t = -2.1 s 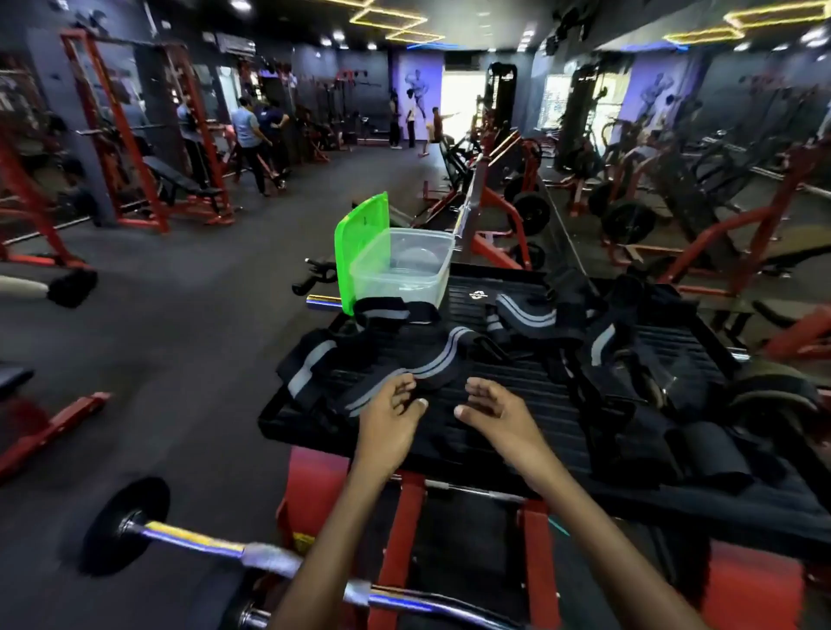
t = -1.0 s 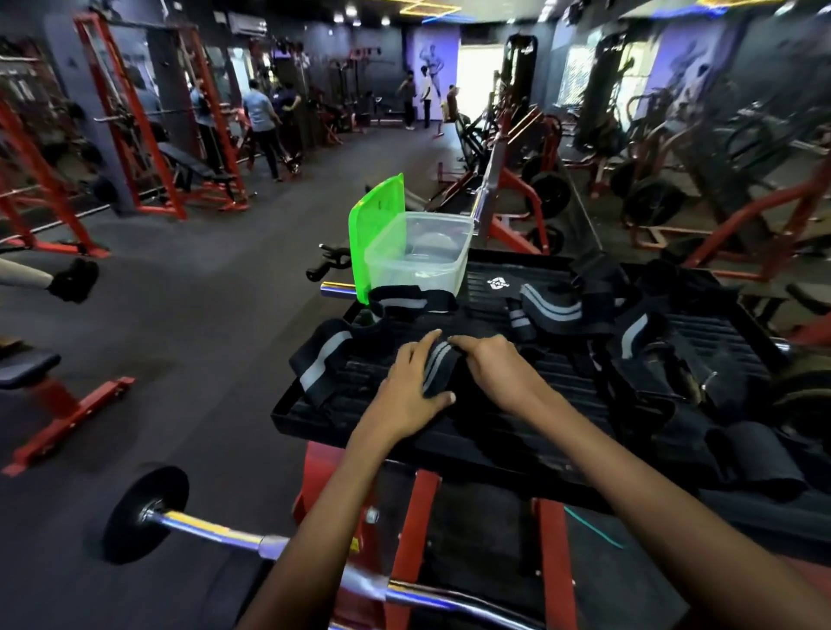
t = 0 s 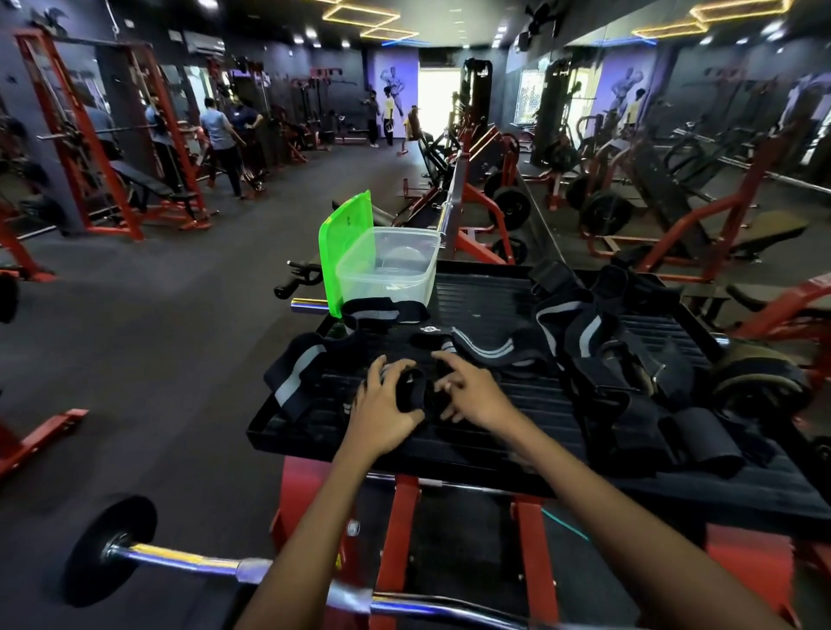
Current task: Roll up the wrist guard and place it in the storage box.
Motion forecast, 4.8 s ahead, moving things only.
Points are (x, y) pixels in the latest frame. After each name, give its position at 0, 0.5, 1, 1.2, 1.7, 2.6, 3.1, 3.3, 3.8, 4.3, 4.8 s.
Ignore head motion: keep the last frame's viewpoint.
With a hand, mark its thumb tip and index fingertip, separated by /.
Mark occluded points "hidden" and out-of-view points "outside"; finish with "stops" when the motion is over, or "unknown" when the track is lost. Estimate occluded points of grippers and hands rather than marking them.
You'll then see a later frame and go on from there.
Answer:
black wrap with grey stripes: (413, 383) (415, 386) (421, 391) (424, 390) (387, 360) (401, 388) (428, 363) (441, 349) (463, 322) (464, 224) (422, 263)
black wrap with grey stripes: (484, 347) (484, 347) (460, 337) (483, 307) (558, 277) (483, 449) stops
left hand: (421, 416)/(416, 364) (446, 406)/(415, 366) (436, 420)/(420, 378) (436, 421)/(419, 382) (415, 370)/(388, 352) (414, 362)/(417, 360) (398, 383)/(390, 357) (406, 345)/(409, 321) (427, 288)/(432, 281) (447, 193)/(437, 175) (401, 210)/(413, 201)
right hand: (468, 382)/(439, 361) (464, 398)/(463, 399) (458, 349)/(473, 328) (493, 315)/(501, 308) (589, 258)/(609, 227) (421, 371)/(425, 328) (470, 347)/(470, 339) (477, 354)/(482, 348) (464, 289)/(461, 272) (495, 143)/(484, 134) (479, 233)/(471, 218)

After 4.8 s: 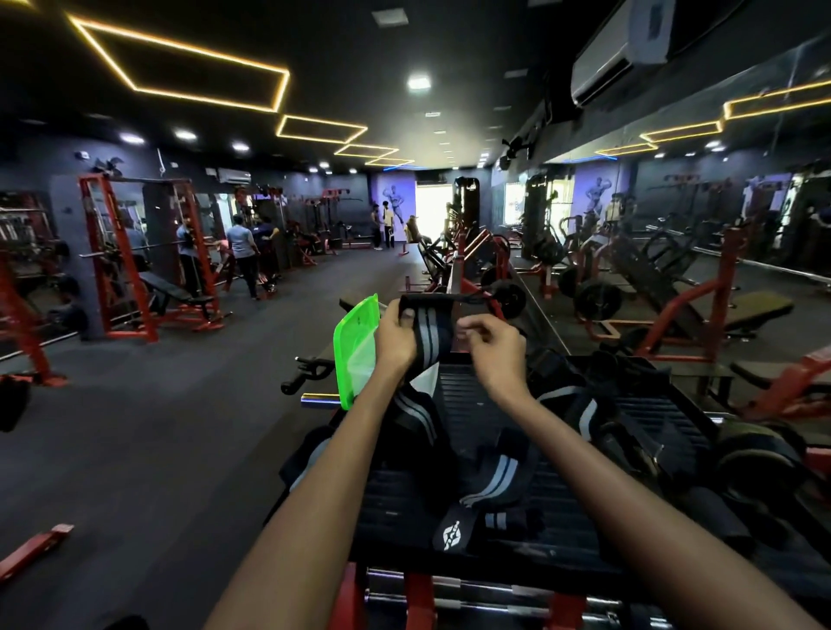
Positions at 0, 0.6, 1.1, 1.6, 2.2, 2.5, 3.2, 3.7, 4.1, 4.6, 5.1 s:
black wrap with grey stripes: (426, 357) (435, 392) (446, 408) (441, 416) (444, 413) (442, 398) (448, 387) (448, 396) (441, 402) stops
left hand: (406, 313)/(416, 305) (415, 358)/(431, 333) (433, 372)/(431, 354) (432, 366)/(428, 364) (431, 365)/(431, 361) (429, 360)/(427, 347) (430, 349)/(430, 331) (429, 352)/(430, 344) (430, 366)/(435, 349) (427, 366)/(432, 361) (432, 368)/(437, 370)
right hand: (472, 330)/(464, 318) (442, 338)/(441, 338) (452, 365)/(453, 353) (447, 374)/(450, 360) (449, 368)/(449, 360) (452, 360)/(451, 344) (453, 343)/(451, 330) (452, 363)/(448, 342) (450, 355)/(448, 350) (446, 358)/(446, 353) (445, 362)/(445, 350)

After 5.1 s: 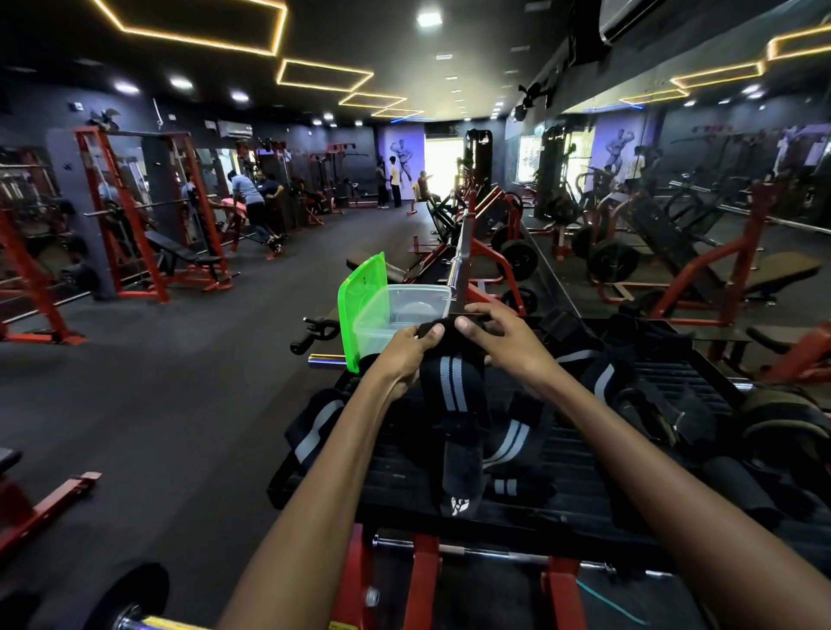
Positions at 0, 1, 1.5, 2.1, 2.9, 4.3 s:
black wrap with grey stripes: (452, 362) (448, 350) (446, 361) (443, 368) (458, 379) (371, 440)
left hand: (442, 331)/(447, 333) (439, 317)/(455, 326) (430, 330)/(445, 335) (446, 344)/(451, 328) (477, 361)/(468, 351) (403, 455)/(390, 419)
right hand: (457, 324)/(456, 312) (466, 345)/(466, 321) (470, 339)/(459, 320) (469, 339)/(461, 332) (484, 322)/(475, 317) (421, 459)/(409, 409)

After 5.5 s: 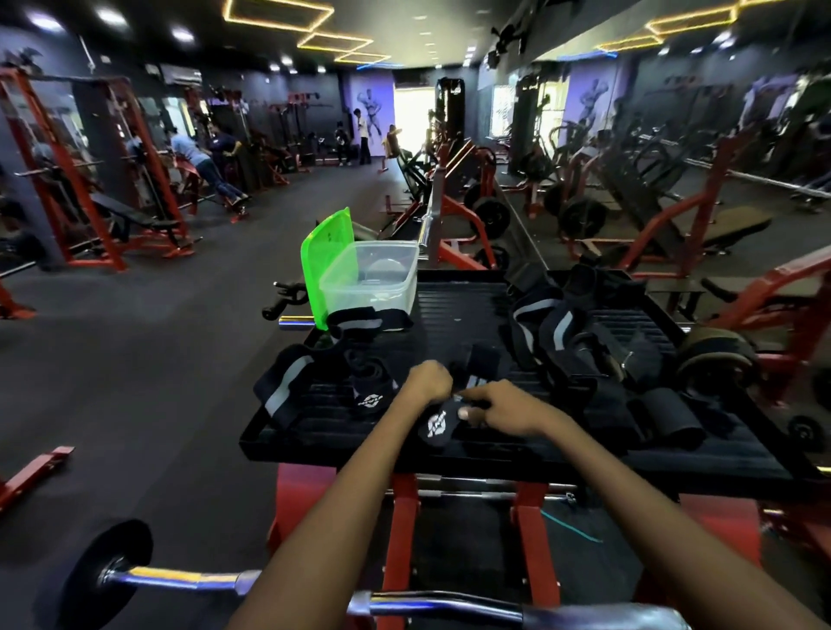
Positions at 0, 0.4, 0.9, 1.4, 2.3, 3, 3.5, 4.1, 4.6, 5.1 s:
black wrap with grey stripes: (464, 396) (474, 340) (479, 328) (439, 361) (443, 312) (451, 309) (454, 317) (466, 401) stops
left hand: (441, 380)/(444, 381) (451, 330)/(460, 322) (462, 342)/(450, 326) (451, 280)/(430, 278) (441, 255)/(431, 238) (447, 251)/(440, 245) (458, 251)/(459, 258) (455, 354)/(452, 348) (456, 362)/(447, 350) (457, 366)/(448, 352)
right hand: (460, 409)/(459, 406) (481, 317)/(485, 342) (512, 301)/(511, 303) (479, 345)/(488, 321) (455, 227)/(448, 232) (459, 264)/(456, 243) (471, 260)/(464, 245) (475, 362)/(476, 347) stops

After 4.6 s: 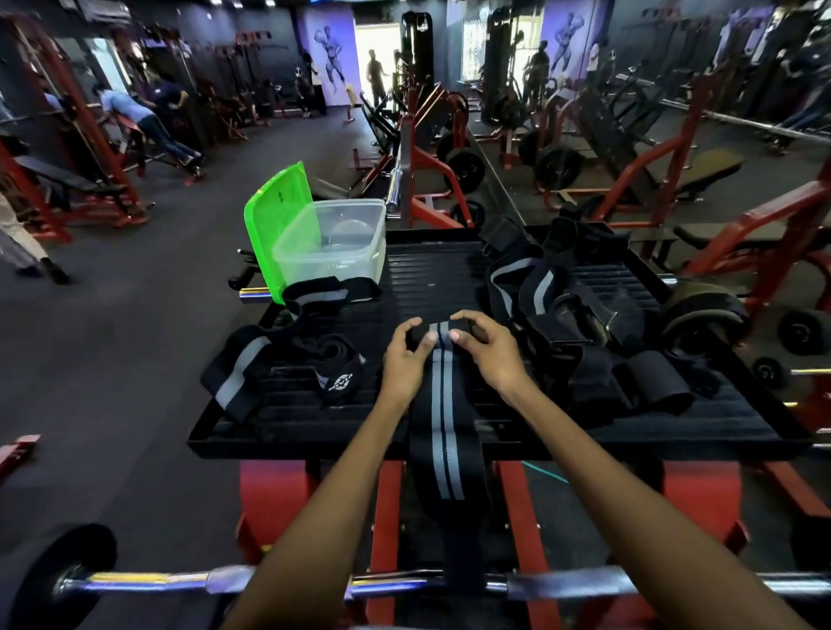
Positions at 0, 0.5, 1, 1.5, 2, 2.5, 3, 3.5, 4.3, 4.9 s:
black wrap with grey stripes: (443, 383) (439, 380) (443, 376) (447, 371) (449, 373) (444, 368) (444, 363) (439, 356) (433, 344) (450, 343)
left hand: (430, 335)/(420, 322) (431, 340)/(422, 323) (441, 343)/(433, 330) (440, 344)/(432, 331) (441, 345)/(439, 329) (436, 342)/(429, 331) (430, 336)/(429, 336) (425, 331)/(425, 335) (421, 325)/(426, 313) (436, 339)/(443, 326)
right hand: (451, 333)/(449, 321) (457, 330)/(448, 322) (449, 341)/(448, 330) (450, 343)/(449, 332) (451, 344)/(451, 329) (451, 349)/(451, 331) (449, 348)/(450, 330) (450, 346)/(448, 327) (438, 351)/(438, 341) (456, 315)/(457, 302)

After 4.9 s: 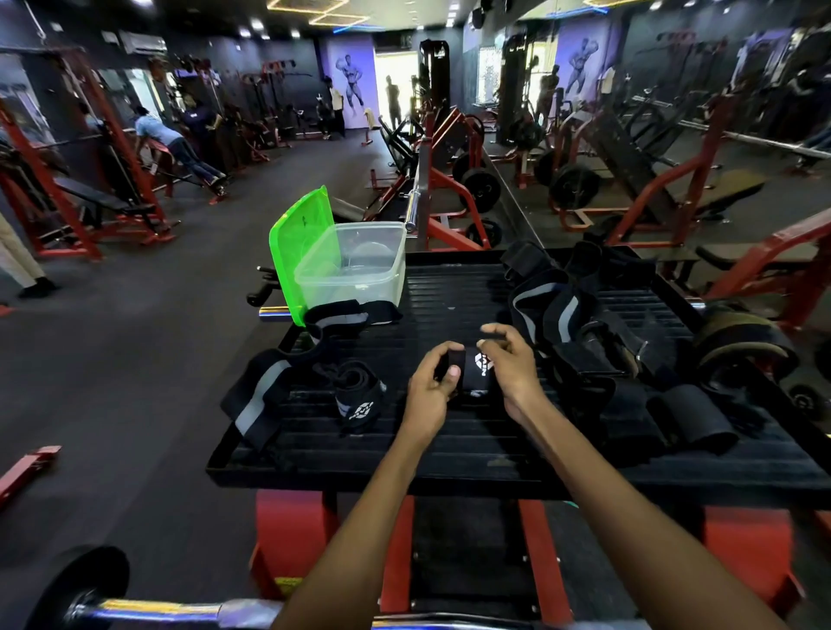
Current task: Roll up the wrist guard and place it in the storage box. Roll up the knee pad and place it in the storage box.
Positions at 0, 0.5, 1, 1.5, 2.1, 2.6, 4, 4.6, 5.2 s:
black wrap with grey stripes: (358, 395) (358, 395) (358, 395) (338, 395) (339, 359) (320, 235) (329, 291) stops
black wrap with grey stripes: (473, 372) (465, 377) (449, 362) (395, 369) (399, 339) (369, 227) (364, 280) (368, 288) (368, 288)
left hand: (459, 367)/(465, 353) (457, 363)/(445, 356) (432, 384)/(422, 380) (366, 416)/(312, 380) (370, 365)/(335, 359) (342, 244)/(311, 223) (352, 262)/(341, 269) (368, 287)/(378, 301) (376, 408)/(379, 387)
right hand: (479, 342)/(480, 329) (467, 357)/(462, 345) (441, 380)/(442, 338) (392, 403)/(393, 348) (390, 363)/(399, 321) (353, 243)/(371, 212) (355, 271)/(358, 262) (402, 267)/(395, 279) (432, 402)/(432, 391)

